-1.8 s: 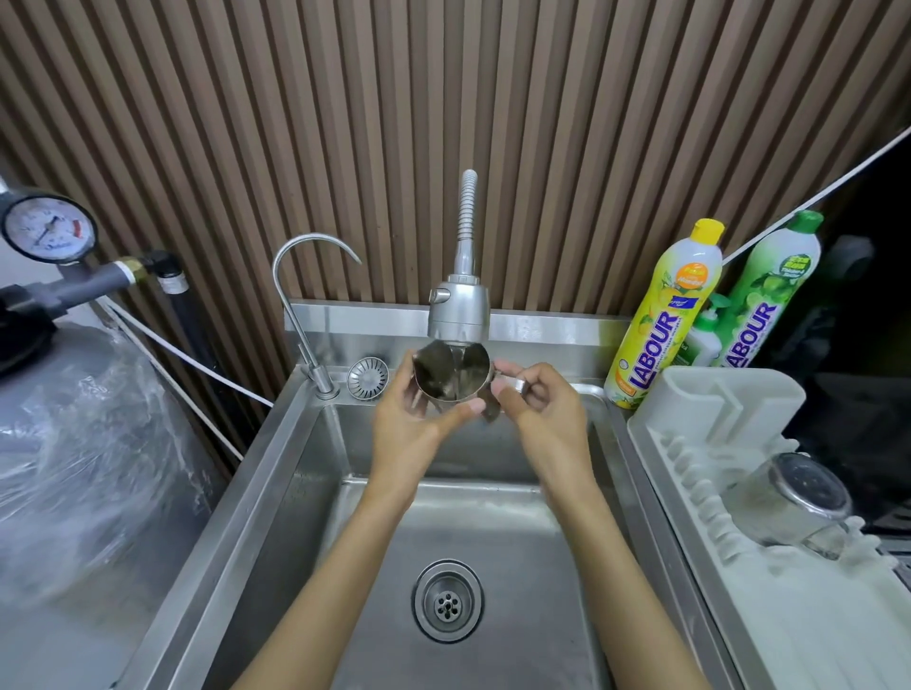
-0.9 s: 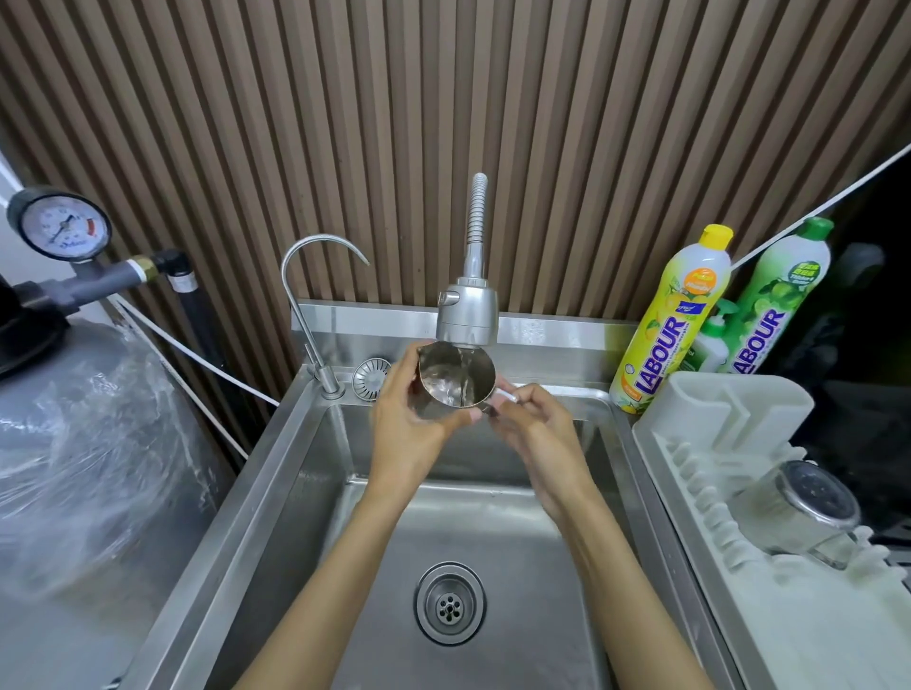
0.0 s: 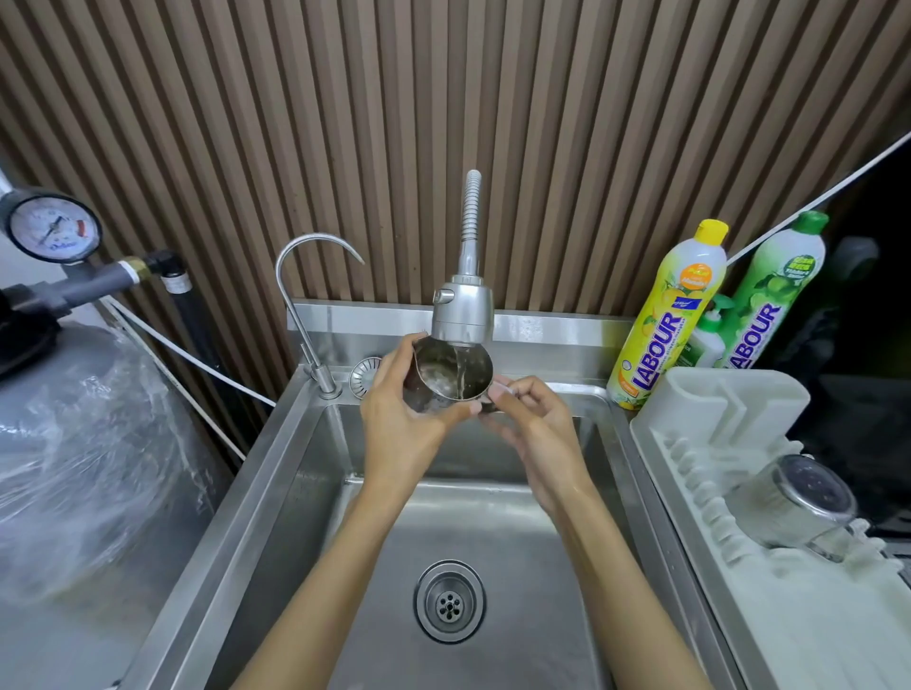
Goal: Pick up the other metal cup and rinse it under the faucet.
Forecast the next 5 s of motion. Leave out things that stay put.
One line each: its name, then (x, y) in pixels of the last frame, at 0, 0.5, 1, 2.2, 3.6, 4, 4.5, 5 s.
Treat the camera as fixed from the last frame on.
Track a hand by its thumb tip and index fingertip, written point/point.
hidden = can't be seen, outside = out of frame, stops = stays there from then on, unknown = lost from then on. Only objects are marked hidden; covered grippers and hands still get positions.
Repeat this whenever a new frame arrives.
stainless steel cup with handle: (448, 381) (487, 427) (439, 407) (485, 400) (428, 389) (465, 430) (456, 412) (447, 396)
left hand: (485, 405)/(440, 344) (488, 413)/(482, 404) (491, 397)/(433, 361) (504, 418)/(483, 385) (465, 414)/(432, 359) (425, 432)/(442, 436) (471, 462)/(471, 433) (479, 425)/(422, 356)
right hand: (488, 388)/(502, 404) (503, 373)/(524, 395) (481, 393)/(483, 412) (511, 370)/(525, 383) (468, 390)/(484, 408) (463, 413)/(462, 417) (474, 392)/(471, 393) (490, 402)/(495, 421)

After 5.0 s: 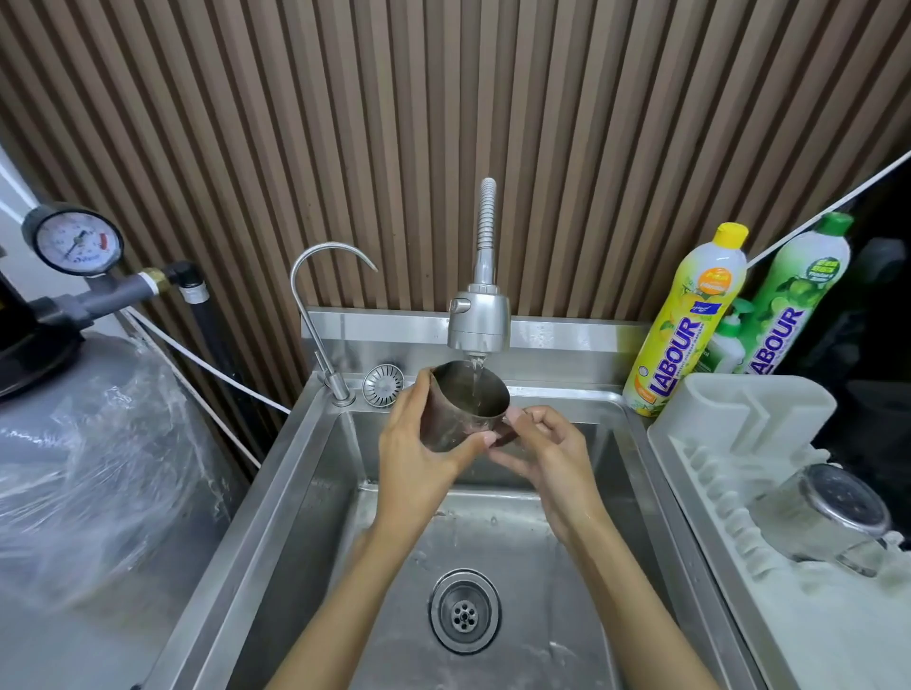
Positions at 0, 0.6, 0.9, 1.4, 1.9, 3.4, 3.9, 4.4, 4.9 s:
stainless steel cup with handle: (463, 405) (469, 392) (470, 445) (472, 395) (496, 410) (487, 390) (471, 442) (472, 385) (500, 425)
left hand: (496, 435)/(437, 365) (501, 430)/(468, 354) (511, 431)/(447, 394) (506, 429)/(457, 358) (513, 439)/(491, 397) (513, 422)/(486, 380) (500, 412)/(455, 388) (510, 415)/(462, 341) (510, 415)/(493, 402)
right hand: (507, 411)/(511, 430) (509, 413)/(524, 427) (512, 410)/(524, 429) (513, 407)/(526, 422) (527, 393)/(542, 404) (524, 379)/(531, 386) (511, 395)/(520, 419) (512, 393)/(523, 409) (526, 376)/(543, 391)

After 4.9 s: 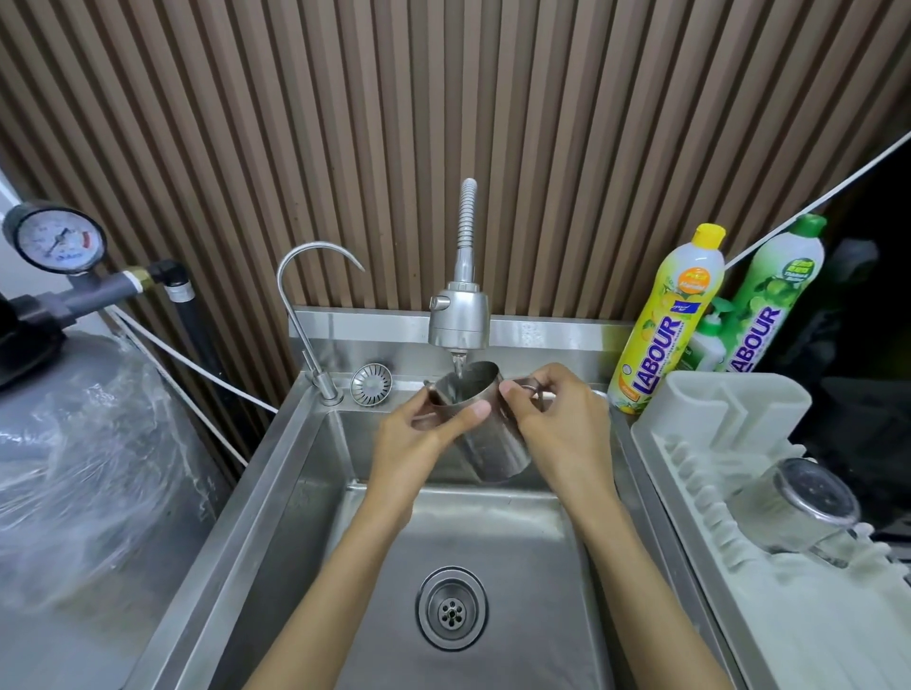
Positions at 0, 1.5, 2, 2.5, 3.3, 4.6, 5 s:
stainless steel cup with handle: (481, 421) (461, 436) (439, 374) (476, 417) (471, 433) (442, 370) (459, 431)
left hand: (491, 411)/(474, 398) (476, 394)/(455, 406) (489, 392)/(436, 340) (486, 409)/(473, 390) (486, 396)/(466, 404) (487, 397)/(439, 336) (474, 398)/(460, 388)
right hand: (506, 372)/(523, 387) (486, 379)/(508, 407) (480, 380)/(487, 393) (496, 378)/(518, 398) (494, 378)/(518, 406) (481, 382)/(493, 396) (493, 382)/(507, 402)

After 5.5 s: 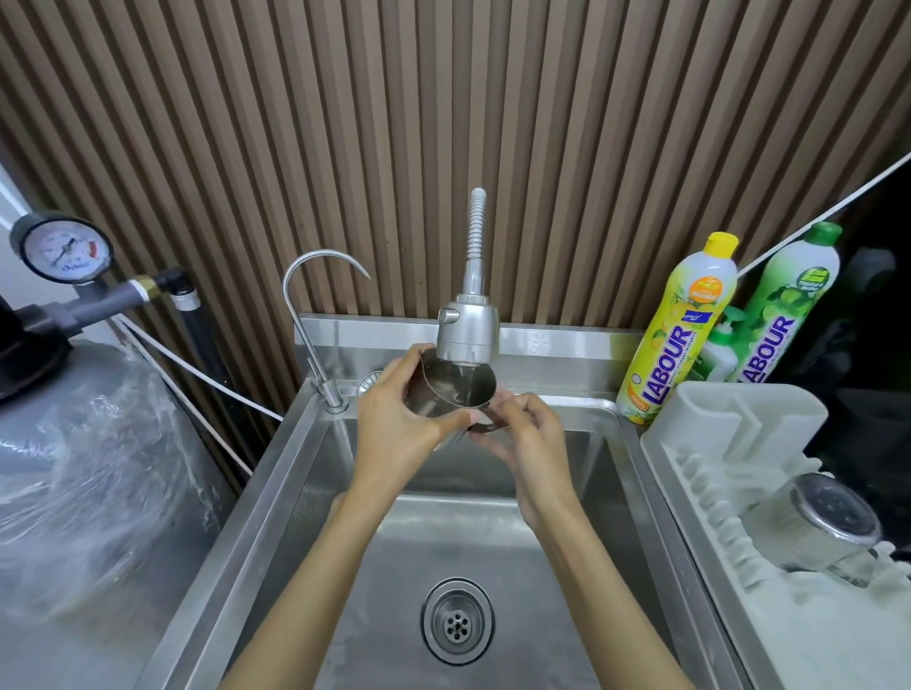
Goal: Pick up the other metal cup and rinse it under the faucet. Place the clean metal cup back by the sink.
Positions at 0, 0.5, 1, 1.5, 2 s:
stainless steel cup with handle: (450, 387) (468, 449) (476, 453) (774, 494) (910, 608)
left hand: (494, 416)/(453, 357) (414, 508)/(444, 483) (462, 451)/(486, 450) (793, 573)/(765, 491) (840, 596)/(881, 539)
right hand: (492, 399)/(499, 416) (474, 429)/(468, 425) (480, 489)/(461, 463) (752, 513)/(803, 488) (858, 613)/outside

